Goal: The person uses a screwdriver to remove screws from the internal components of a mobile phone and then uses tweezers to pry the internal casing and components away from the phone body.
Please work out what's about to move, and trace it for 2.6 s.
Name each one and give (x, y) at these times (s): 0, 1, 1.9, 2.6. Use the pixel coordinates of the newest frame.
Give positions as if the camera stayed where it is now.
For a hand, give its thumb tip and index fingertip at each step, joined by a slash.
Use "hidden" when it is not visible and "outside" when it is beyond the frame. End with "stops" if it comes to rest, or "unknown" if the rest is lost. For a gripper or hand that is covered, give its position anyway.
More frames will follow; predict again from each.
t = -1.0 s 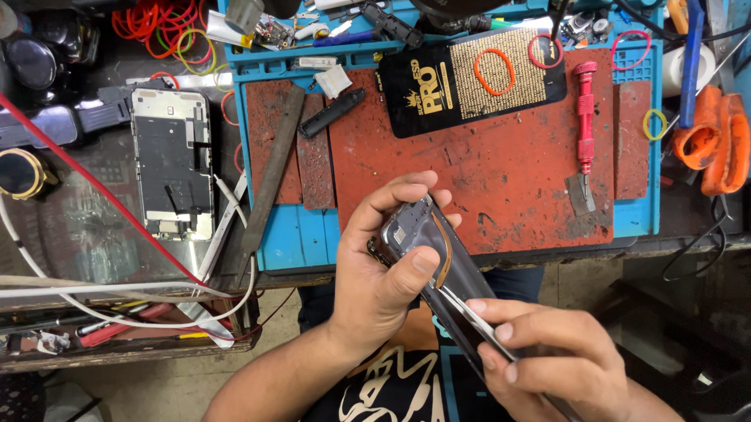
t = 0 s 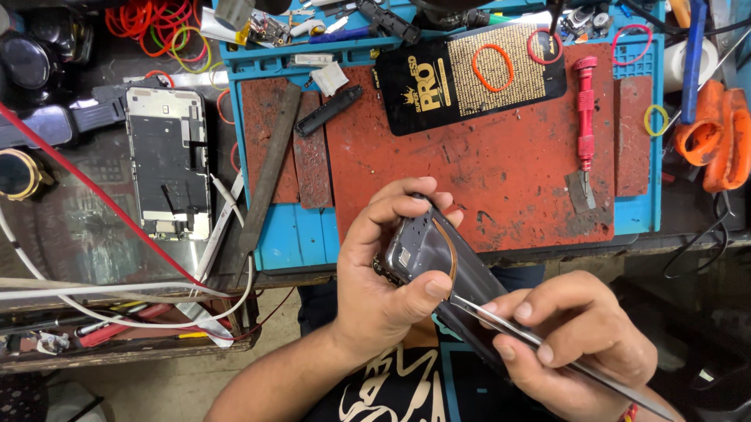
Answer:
black mobile phone: (453, 281) (446, 281) (442, 267) (457, 260)
metal tweezers: (560, 355) (531, 353) (474, 330) (479, 323)
left hand: (444, 282)/(425, 211) (442, 269)/(428, 219) (441, 258)/(420, 206) (454, 255)/(421, 212)
right hand: (503, 341)/(547, 351) (488, 345)/(524, 356) (476, 358)/(494, 363) (472, 345)/(489, 353)

